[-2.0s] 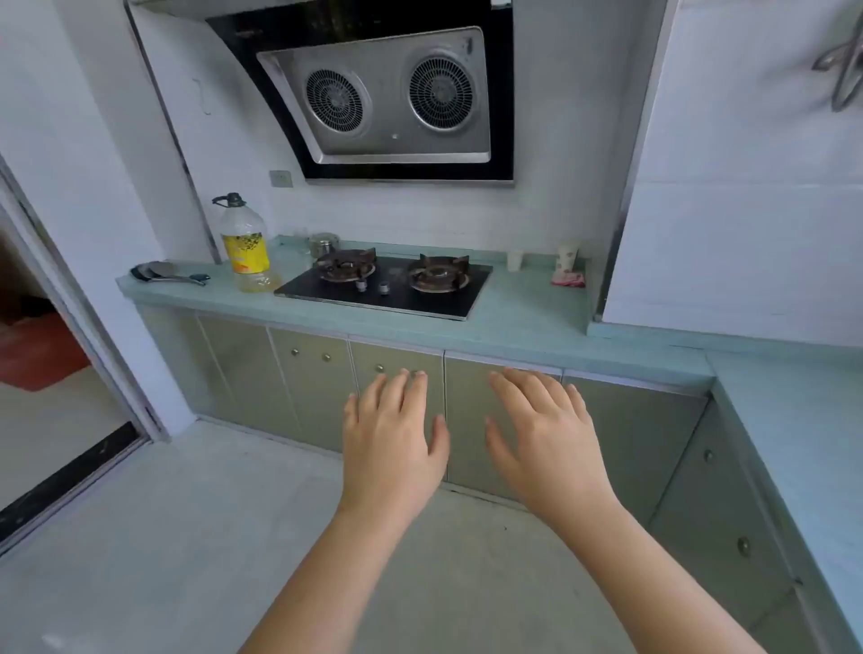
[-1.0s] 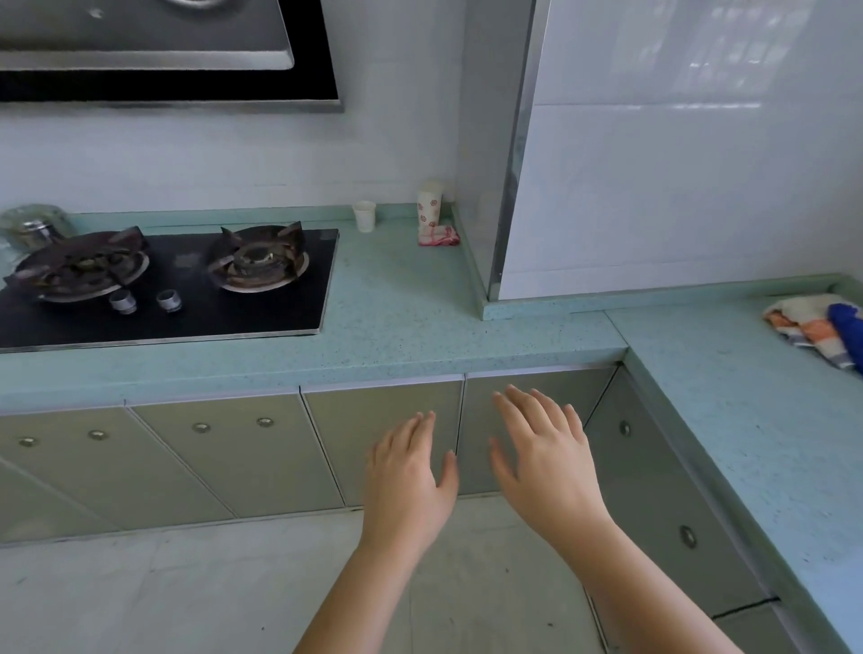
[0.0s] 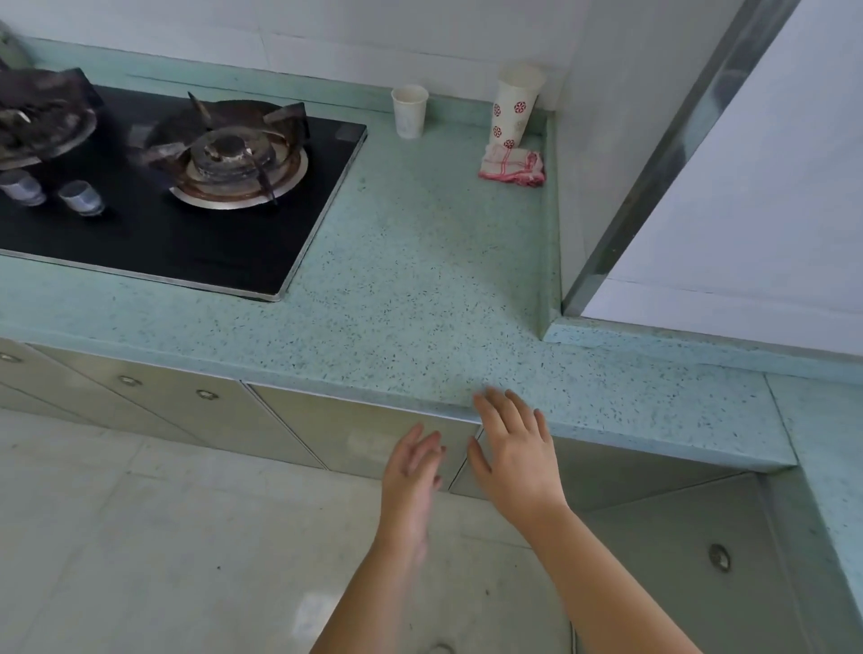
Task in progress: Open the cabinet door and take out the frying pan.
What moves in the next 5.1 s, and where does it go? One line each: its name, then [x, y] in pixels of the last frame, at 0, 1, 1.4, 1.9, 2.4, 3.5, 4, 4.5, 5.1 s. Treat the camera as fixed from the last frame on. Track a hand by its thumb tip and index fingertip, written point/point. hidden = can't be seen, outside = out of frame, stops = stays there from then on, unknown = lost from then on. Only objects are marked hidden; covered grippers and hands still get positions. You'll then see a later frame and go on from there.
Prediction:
olive-green cabinet door: [361, 437] [366, 438] [368, 442] [344, 454] [330, 462] [290, 499] [256, 509] [227, 509] [303, 471]
left hand: [440, 449]/[426, 420] [455, 416]/[453, 406] [451, 446]/[439, 430] [438, 501]/[410, 479] [397, 555]/[372, 533] [228, 622]/[186, 604] [197, 651]/[130, 615] [169, 629]/[90, 596] [241, 565]/[188, 528]
right hand: [474, 444]/[480, 401] [468, 438]/[475, 397] [464, 442]/[473, 396] [436, 453]/[440, 403] [420, 456]/[432, 399] [411, 461]/[430, 401] [402, 461]/[427, 404] [406, 459]/[431, 402] [390, 477]/[412, 423]

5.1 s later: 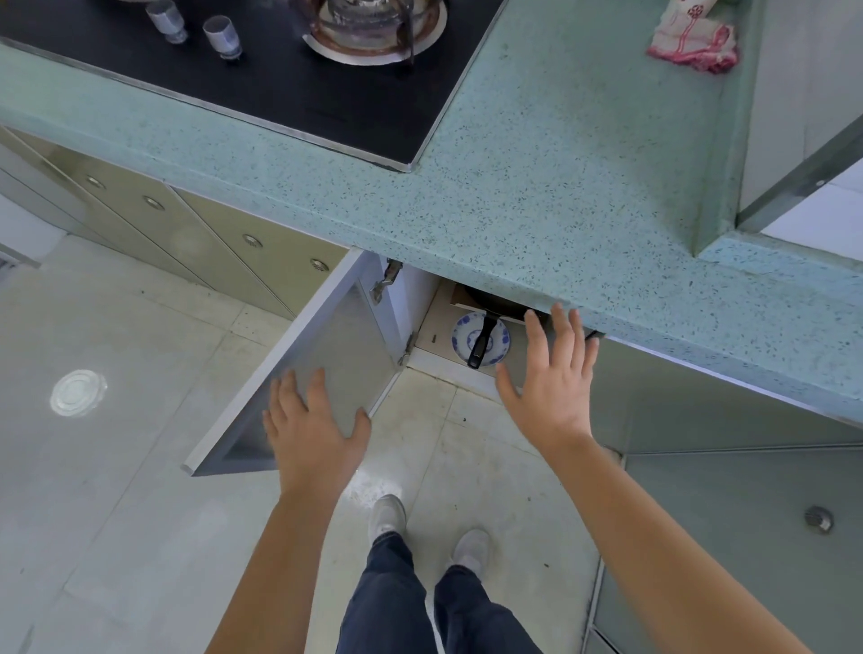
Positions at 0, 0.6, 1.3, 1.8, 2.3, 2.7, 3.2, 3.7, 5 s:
black frying pan: [499, 302] [499, 302] [499, 302] [493, 304] [494, 305] [496, 305] [488, 304] [477, 307] [409, 433]
left hand: [360, 411]/[317, 370] [442, 370]/[423, 343] [475, 344]/[470, 332] [480, 340]/[481, 330] [480, 339]/[484, 330] [481, 339]/[486, 328] [475, 350]/[480, 337] [462, 375]/[468, 358] [397, 516]/[407, 492]
right hand: [503, 366]/[534, 318] [464, 371]/[485, 346] [480, 336]/[489, 328] [482, 329]/[489, 323] [483, 327]/[487, 320] [485, 328]/[492, 320] [477, 335]/[485, 324] [466, 357]/[477, 344] [406, 484]/[431, 461]

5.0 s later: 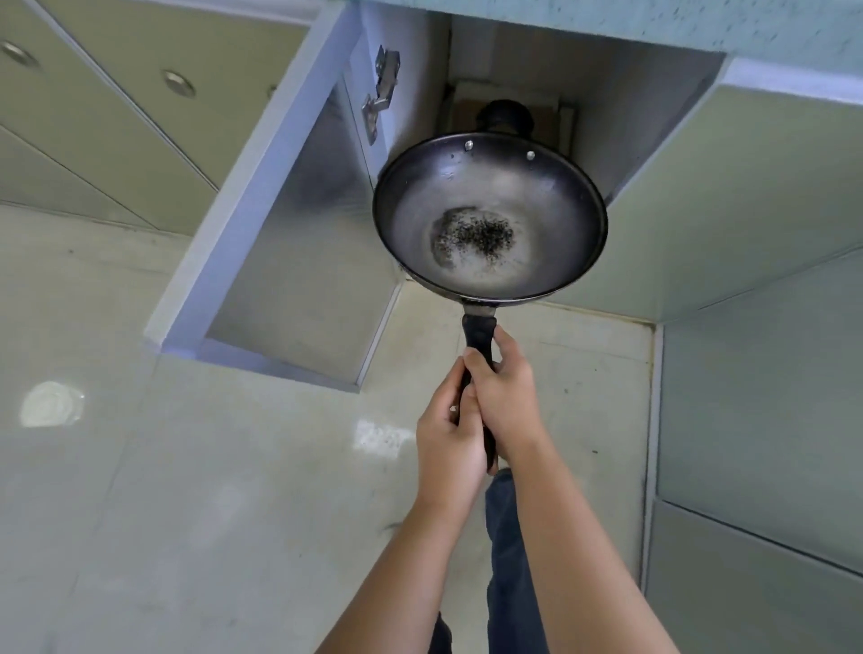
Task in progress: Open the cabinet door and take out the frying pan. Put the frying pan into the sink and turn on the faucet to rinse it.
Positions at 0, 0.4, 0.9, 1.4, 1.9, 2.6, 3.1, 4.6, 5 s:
black frying pan: [489, 220] [489, 334] [661, 564] hidden hidden hidden hidden hidden hidden
left hand: [468, 382]/[477, 346] [451, 543]/[463, 500] outside unknown
right hand: [467, 348]/[488, 322] [456, 485]/[474, 444] outside unknown

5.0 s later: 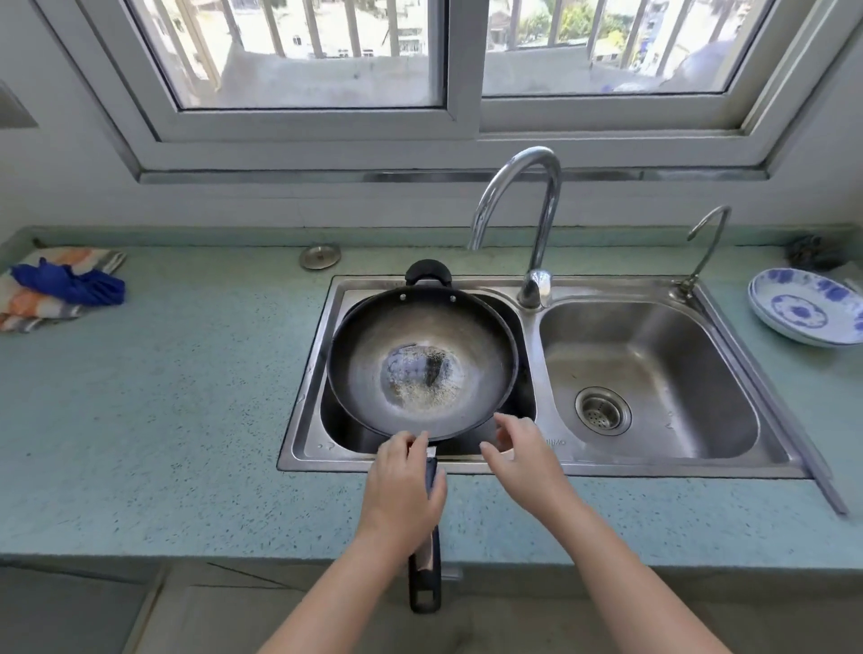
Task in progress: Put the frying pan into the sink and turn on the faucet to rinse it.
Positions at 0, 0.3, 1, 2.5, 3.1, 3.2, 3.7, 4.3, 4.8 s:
left hand: [442, 463]/[424, 422] [475, 440]/[463, 404] [503, 423]/[510, 395] [452, 455]/[449, 416] [439, 505]/[419, 472] [439, 508]/[423, 477] [453, 523]/[416, 475] [427, 544]/[411, 485] [454, 549]/[423, 488]
right hand: [480, 441]/[489, 413] [521, 377]/[532, 343] [551, 319]/[547, 288] [499, 396]/[506, 361] [441, 482]/[446, 445] [432, 490]/[435, 459] [416, 495]/[428, 460] [400, 499]/[420, 462] [419, 502]/[426, 467]

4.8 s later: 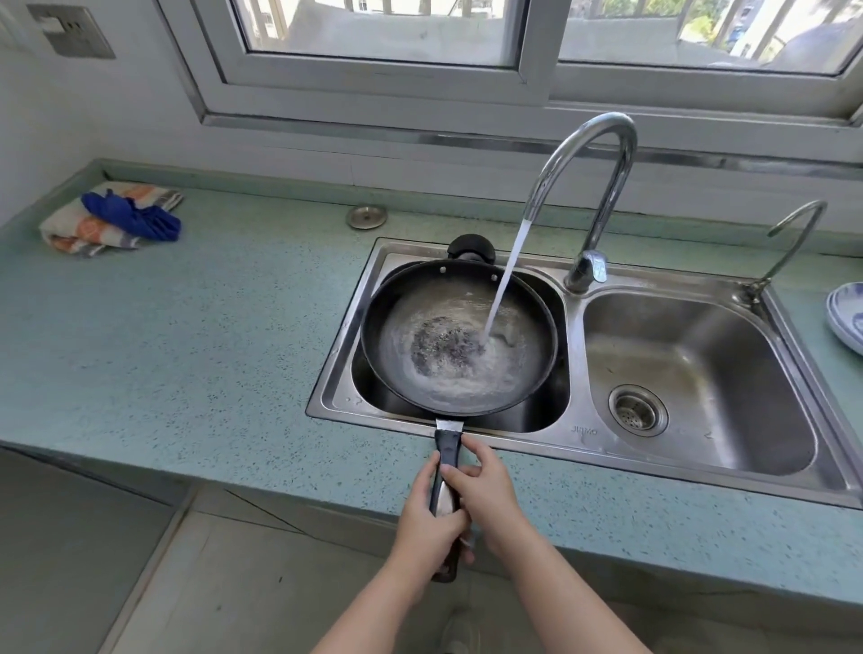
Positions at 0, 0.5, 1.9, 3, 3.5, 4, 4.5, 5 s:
black frying pan: [458, 337] [452, 332] [464, 338] [469, 317] [471, 317] [470, 316] [482, 311] [480, 312]
left hand: [469, 519]/[444, 455] [459, 500]/[428, 446] [473, 506]/[470, 457] [422, 504]/[430, 479] [429, 487]/[425, 452] [446, 495]/[447, 492] [469, 480]/[468, 477] [464, 493]/[457, 445]
right hand: [439, 468]/[449, 436] [424, 478]/[424, 458] [439, 474]/[440, 473] [420, 442]/[416, 445] [418, 445]/[417, 449] [434, 445]/[448, 446] [443, 430]/[472, 433] [441, 425]/[472, 429]

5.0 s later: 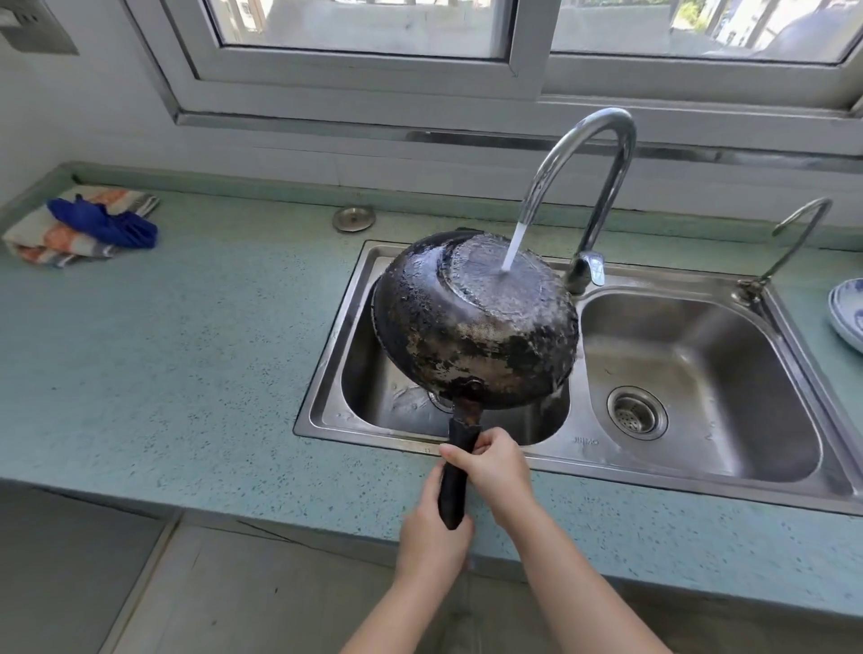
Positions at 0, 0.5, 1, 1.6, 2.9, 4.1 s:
black frying pan: [475, 318] [478, 320] [478, 319] [478, 319] [480, 315] [448, 313]
left hand: [463, 515]/[455, 462] [475, 516]/[463, 455] [477, 512]/[455, 456] [474, 513]/[454, 455] [470, 502]/[450, 442] [436, 509]/[417, 441]
right hand: [437, 443]/[470, 446] [446, 444]/[477, 447] [441, 445]/[474, 447] [439, 446]/[466, 444] [440, 434]/[465, 440] [420, 438]/[426, 434]

